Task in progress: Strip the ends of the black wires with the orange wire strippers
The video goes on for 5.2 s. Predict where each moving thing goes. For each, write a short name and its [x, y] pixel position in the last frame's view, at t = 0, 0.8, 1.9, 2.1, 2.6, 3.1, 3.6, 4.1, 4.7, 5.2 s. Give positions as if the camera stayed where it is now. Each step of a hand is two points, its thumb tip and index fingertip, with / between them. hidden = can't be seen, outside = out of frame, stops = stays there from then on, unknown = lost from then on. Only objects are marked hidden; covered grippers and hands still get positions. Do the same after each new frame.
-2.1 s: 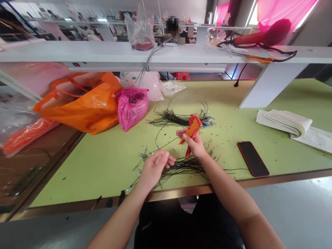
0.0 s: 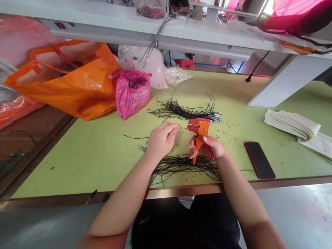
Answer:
orange wire strippers: [201, 131] [199, 133] [194, 131] [195, 130] [223, 121] [199, 130] [197, 129] [196, 130] [198, 130] [199, 130]
black wire with blue tip: [181, 128] [182, 129] [177, 127] [177, 127] [164, 119] [185, 129] [188, 132] [188, 134] stops
left hand: [177, 127]/[180, 130] [178, 129]/[181, 131] [172, 126]/[177, 129] [174, 126]/[178, 129] [155, 116]/[160, 119] [181, 131]/[183, 131] [185, 135]/[186, 136] [185, 136]/[186, 139] [186, 137]/[188, 138] [187, 138]/[189, 139]
right hand: [203, 136]/[192, 145] [201, 140]/[191, 151] [195, 140]/[192, 151] [202, 141]/[195, 151] [232, 124]/[217, 132] [201, 138]/[190, 141] [197, 136]/[190, 143] [196, 136]/[189, 144] [197, 138]/[192, 146] [197, 138]/[193, 147]

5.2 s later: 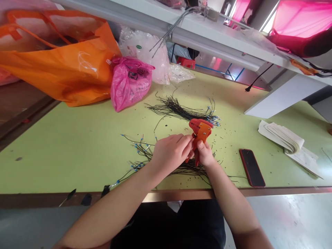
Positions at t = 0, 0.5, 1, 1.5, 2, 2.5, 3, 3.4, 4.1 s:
orange wire strippers: [202, 133] [225, 128] [253, 130] [233, 127] [225, 126] [227, 127] [203, 129] [199, 127] [212, 126]
black wire with blue tip: [192, 138] [194, 140] [208, 154] hidden hidden hidden hidden hidden hidden
black wire with blue tip: hidden hidden hidden hidden [162, 109] [120, 69] [183, 46] [202, 51] hidden
left hand: [188, 140]/[190, 141] [191, 142]/[192, 144] [209, 159]/[207, 159] [165, 122]/[162, 121] [164, 110]/[163, 110] [103, 50]/[113, 67] [189, 32]/[192, 39] [205, 48]/[209, 54] unknown
right hand: [199, 142]/[192, 149] [229, 132]/[209, 137] [262, 133]/[235, 135] [238, 129]/[219, 131] [228, 129]/[211, 131] [231, 131]/[213, 132] [203, 128]/[194, 135] [195, 126]/[191, 128] [209, 122]/[205, 122]

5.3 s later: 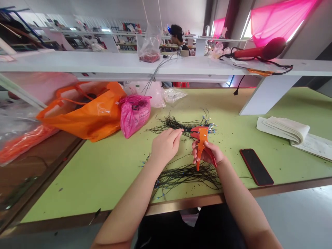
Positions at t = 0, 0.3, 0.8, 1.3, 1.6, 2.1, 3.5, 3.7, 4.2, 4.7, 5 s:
orange wire strippers: [202, 138] [200, 140] [198, 142] [197, 143] [197, 143] [198, 143] [197, 143] [197, 143] [196, 144] [195, 144] [192, 145]
black wire with blue tip: [183, 131] [181, 136] [182, 137] [182, 138] [183, 139] [182, 140] [182, 139] [182, 139] [182, 140] [182, 140] [179, 139]
left hand: [179, 134]/[182, 131] [173, 140]/[180, 137] [171, 143]/[182, 138] [173, 143]/[182, 141] [172, 143]/[182, 142] [178, 140]/[184, 141] [176, 141]/[183, 142] [176, 141]/[183, 142] [172, 145]/[181, 145] [171, 145]/[180, 143] [168, 143]/[179, 140]
right hand: [204, 141]/[194, 147] [202, 144]/[191, 152] [201, 147]/[190, 154] [198, 151]/[190, 156] [198, 151]/[191, 155] [203, 150]/[192, 157] [198, 152]/[191, 156] [198, 152]/[191, 156] [196, 153]/[190, 156] [193, 154]/[190, 156] [191, 155]/[189, 158]

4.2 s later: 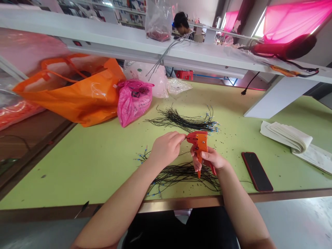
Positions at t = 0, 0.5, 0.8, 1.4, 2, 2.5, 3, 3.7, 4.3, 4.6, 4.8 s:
orange wire strippers: [201, 143] [200, 143] [198, 144] [203, 142] [207, 140] [206, 136] [212, 136] [201, 131] [195, 133] stops
left hand: [174, 140]/[183, 141] [173, 141]/[183, 140] [170, 139]/[182, 137] [165, 134]/[176, 132] [178, 134]/[183, 133] [183, 136]/[185, 138] [191, 140]/[190, 148] [182, 138]/[185, 134] [181, 139]/[182, 141] [183, 141]/[185, 143] [184, 141]/[186, 143]
right hand: [201, 154]/[193, 155] [199, 154]/[193, 155] [197, 155]/[192, 158] [210, 158]/[203, 158] [206, 147]/[194, 147] [195, 141]/[192, 141] [201, 140]/[198, 139] [199, 142]/[193, 139] [194, 145]/[189, 143] stops

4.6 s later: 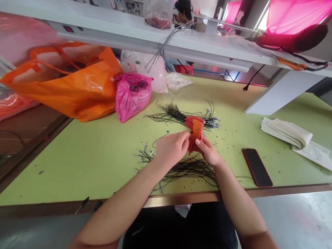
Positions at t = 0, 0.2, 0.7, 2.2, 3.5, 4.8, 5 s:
orange wire strippers: [196, 129] [197, 129] [198, 130] [199, 130] [235, 122] [227, 125] [237, 127]
black wire with blue tip: [189, 133] [190, 134] [190, 134] [192, 134] [192, 149] hidden hidden
left hand: [184, 137]/[186, 139] [185, 137]/[187, 139] [186, 138]/[187, 142] [187, 139]/[188, 143] [182, 162]/[191, 155] [179, 137]/[177, 139] [180, 124]/[179, 126]
right hand: [196, 140]/[190, 139] [196, 139]/[190, 140] [202, 136]/[190, 144] [204, 137]/[189, 149] [236, 125]/[220, 128] [226, 126]/[216, 128] [235, 126]/[226, 127]

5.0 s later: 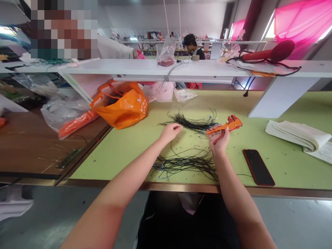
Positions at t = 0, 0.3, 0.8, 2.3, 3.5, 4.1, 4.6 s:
orange wire strippers: [228, 127] [219, 126] [215, 128] [209, 127] [229, 123] [224, 123] [211, 127]
black wire with blue tip: [182, 127] [186, 115] [192, 107] [188, 125] [187, 126] hidden hidden
black wire with blue tip: hidden hidden hidden hidden hidden [191, 117] [167, 127]
left hand: [183, 128]/[182, 129] [187, 112]/[184, 115] [192, 105]/[187, 108] [185, 127]/[188, 125] [187, 127]/[188, 127] [191, 116]/[191, 118] [172, 126]/[169, 128]
right hand: [227, 126]/[219, 127] [216, 127]/[210, 129] [213, 126]/[211, 127] [213, 133]/[199, 135] [234, 123]/[219, 127] [228, 124]/[215, 127] [209, 132]/[201, 131]

